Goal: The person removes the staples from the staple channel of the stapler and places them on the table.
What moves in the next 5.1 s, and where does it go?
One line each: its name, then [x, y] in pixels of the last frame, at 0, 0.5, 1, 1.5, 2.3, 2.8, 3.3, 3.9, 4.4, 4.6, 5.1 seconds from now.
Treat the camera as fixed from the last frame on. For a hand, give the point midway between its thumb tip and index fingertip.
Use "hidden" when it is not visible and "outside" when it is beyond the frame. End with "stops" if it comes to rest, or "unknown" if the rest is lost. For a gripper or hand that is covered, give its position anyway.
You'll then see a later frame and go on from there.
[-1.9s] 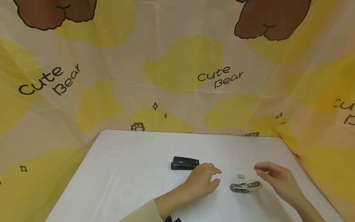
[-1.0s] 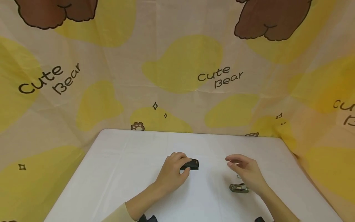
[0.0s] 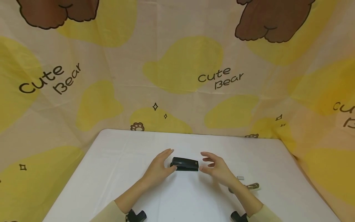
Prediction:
black stapler: [185, 164] [185, 164] [184, 164] [184, 166] [185, 171] [185, 176] [185, 181] [185, 186] stops
left hand: [173, 159] [174, 161] [173, 161] [173, 164] [173, 170] [173, 175] [172, 181] [172, 186] [173, 187] [173, 189] [171, 190]
right hand: [198, 161] [193, 163] [193, 165] [194, 168] [194, 174] [195, 179] [195, 184] [196, 189] [197, 192] [197, 192] [192, 187]

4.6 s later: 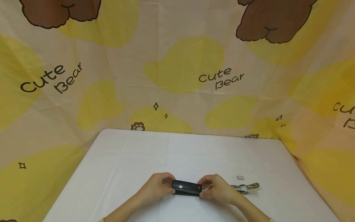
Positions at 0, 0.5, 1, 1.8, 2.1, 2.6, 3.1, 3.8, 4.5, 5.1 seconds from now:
right hand: [197, 192] [192, 187] [181, 185] [176, 189] [176, 188] [177, 187] [178, 186] [181, 186] [185, 184] [190, 183]

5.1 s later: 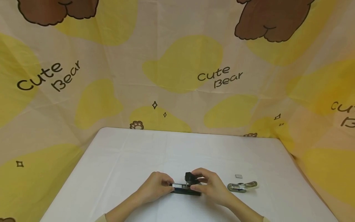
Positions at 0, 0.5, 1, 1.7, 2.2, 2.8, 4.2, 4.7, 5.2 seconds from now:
right hand: [188, 182] [193, 182] [197, 182] [200, 181] [206, 183] [215, 187] [219, 174] [208, 175] [195, 178]

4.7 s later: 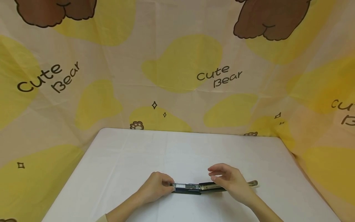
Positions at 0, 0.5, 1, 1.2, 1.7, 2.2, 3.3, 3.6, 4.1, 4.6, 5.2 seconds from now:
right hand: [208, 174] [195, 178] [186, 189] [184, 192] [182, 191] [179, 191] [179, 191] [179, 190] [176, 188] [176, 187] [180, 186]

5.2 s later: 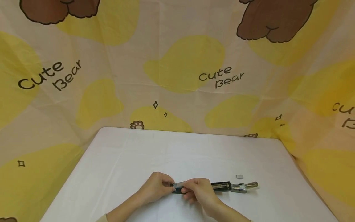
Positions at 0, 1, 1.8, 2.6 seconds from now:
long silver strip of staples: [180, 184] [204, 177] [232, 187] hidden
right hand: [181, 186] [206, 180] [234, 188] unknown

